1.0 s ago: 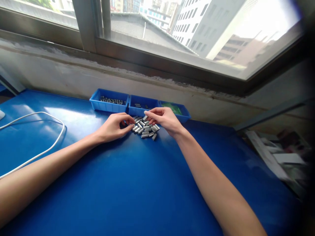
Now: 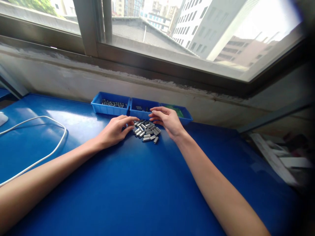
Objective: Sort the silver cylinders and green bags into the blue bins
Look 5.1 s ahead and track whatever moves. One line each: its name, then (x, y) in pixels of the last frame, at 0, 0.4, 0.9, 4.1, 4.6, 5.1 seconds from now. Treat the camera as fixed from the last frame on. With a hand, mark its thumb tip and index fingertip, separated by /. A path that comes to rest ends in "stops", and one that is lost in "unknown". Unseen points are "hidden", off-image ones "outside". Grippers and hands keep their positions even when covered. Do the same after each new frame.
left hand: (134, 127)/(139, 120) (134, 120)/(132, 112) (133, 117)/(129, 114) (144, 179)/(136, 176) (144, 180)/(136, 176) (134, 127)/(136, 127)
right hand: (151, 111)/(150, 110) (145, 118)/(143, 116) (136, 126)/(135, 121) unknown

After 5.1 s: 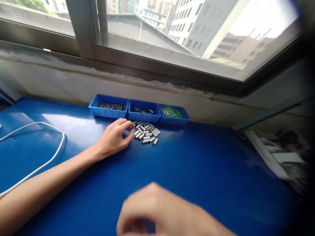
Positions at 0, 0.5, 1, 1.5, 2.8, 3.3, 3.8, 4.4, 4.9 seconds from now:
silver cylinder: hidden (133, 126) (140, 124) (139, 124) hidden hidden hidden hidden hidden
silver cylinder: hidden hidden hidden hidden (132, 130) (133, 125) (138, 122) (143, 113) hidden
left hand: (133, 130)/(134, 130) (134, 126)/(130, 128) (142, 125)/(138, 126) (143, 132)/(137, 125) (132, 135)/(133, 132) (135, 127)/(134, 124) (143, 121)/(134, 119) (143, 125)/(136, 124) (142, 138)/(140, 134)
right hand: outside (136, 122)/(135, 123) (138, 118)/(143, 132) (138, 125)/(140, 126) (144, 111)/(145, 112) (138, 116)/(140, 115) (138, 125)/(137, 116) (141, 114)/(145, 111) (149, 112)/(147, 114)

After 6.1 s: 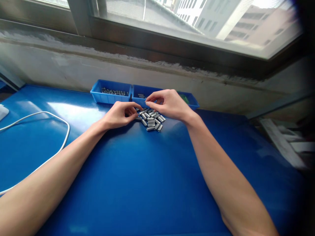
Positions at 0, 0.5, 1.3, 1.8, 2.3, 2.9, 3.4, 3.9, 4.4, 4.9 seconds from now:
silver cylinder: hidden hidden hidden hidden hidden hidden (141, 109) (143, 102) hidden hidden
left hand: (139, 116)/(143, 110) (143, 128)/(143, 121) (140, 111)/(136, 105) (144, 111)/(138, 108) (147, 127)/(150, 121) (144, 122)/(144, 121) (143, 111)/(138, 107) (143, 107)/(138, 107) (152, 133)/(156, 127) (149, 131)/(154, 124)
right hand: (148, 103)/(145, 104) (147, 105)/(145, 105) (143, 112)/(141, 109) (139, 111)/(139, 111) (152, 95)/(157, 95) (151, 94)/(152, 97) (145, 112)/(139, 105) (139, 106)/(142, 103) (154, 91)/(155, 90) (151, 93)/(150, 92)

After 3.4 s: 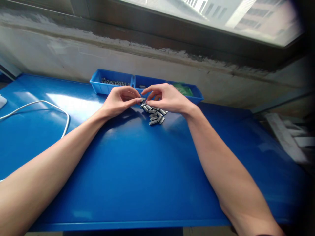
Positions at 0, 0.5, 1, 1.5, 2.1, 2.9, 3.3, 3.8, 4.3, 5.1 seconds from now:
silver cylinder: (143, 100) (145, 93) hidden hidden hidden hidden hidden hidden hidden hidden
silver cylinder: hidden hidden hidden hidden hidden hidden (147, 100) (147, 103) (156, 89) hidden
left hand: (146, 101)/(140, 98) (145, 97)/(140, 98) (154, 126)/(158, 119) (151, 123)/(156, 116) (151, 121)/(153, 121) (152, 103)/(149, 101) (149, 104)/(148, 94) (150, 99)/(145, 95) (153, 119)/(152, 113) (151, 119)/(153, 115)
right hand: (147, 103)/(141, 97) (142, 97)/(144, 94) (158, 82)/(159, 81) (154, 83)/(153, 83) (163, 106)/(163, 101) (155, 118)/(162, 115) (152, 110)/(150, 105) (146, 106)/(145, 104) (157, 87)/(157, 84) (155, 124)/(156, 121)

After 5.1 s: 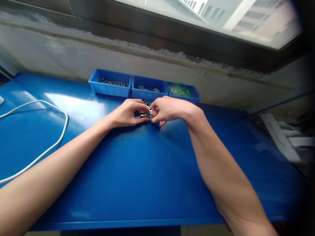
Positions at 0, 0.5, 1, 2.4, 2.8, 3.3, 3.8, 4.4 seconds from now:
silver cylinder: hidden hidden hidden hidden hidden (149, 101) (154, 87) hidden
left hand: (149, 119)/(152, 115) (149, 119)/(151, 115) (142, 113)/(149, 114) (142, 111)/(149, 110) (143, 111)/(148, 111) (142, 111)/(148, 111) (147, 118)/(149, 114) (147, 97)/(144, 95)
right hand: (153, 124)/(154, 121) (150, 123)/(153, 121) (150, 124)/(155, 121) (161, 116)/(158, 114) (152, 117)/(151, 113) (150, 103)/(149, 104) (158, 88)/(157, 83) (152, 93)/(150, 92)

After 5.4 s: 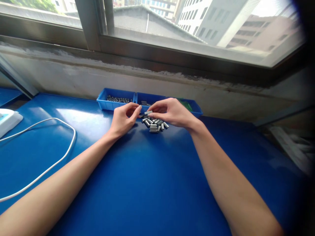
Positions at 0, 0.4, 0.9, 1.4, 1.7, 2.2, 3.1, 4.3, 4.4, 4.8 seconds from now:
silver cylinder: (148, 113) (157, 100) hidden hidden hidden hidden hidden hidden hidden hidden
left hand: (143, 108)/(142, 110) (140, 117)/(147, 115) (140, 118)/(141, 118) (138, 109)/(143, 108) (141, 110)/(141, 106) (147, 117)/(141, 106) (145, 125)/(147, 122) (140, 108)/(139, 112) (140, 106)/(137, 114) (144, 111)/(137, 110)
right hand: (147, 116)/(147, 115) (152, 101)/(155, 102) (155, 97)/(156, 97) (148, 103)/(149, 103) (144, 108)/(144, 108) (145, 118)/(139, 111) (153, 104)/(152, 100) (147, 109)/(146, 106) (146, 110)/(145, 108) (143, 118)/(140, 111)

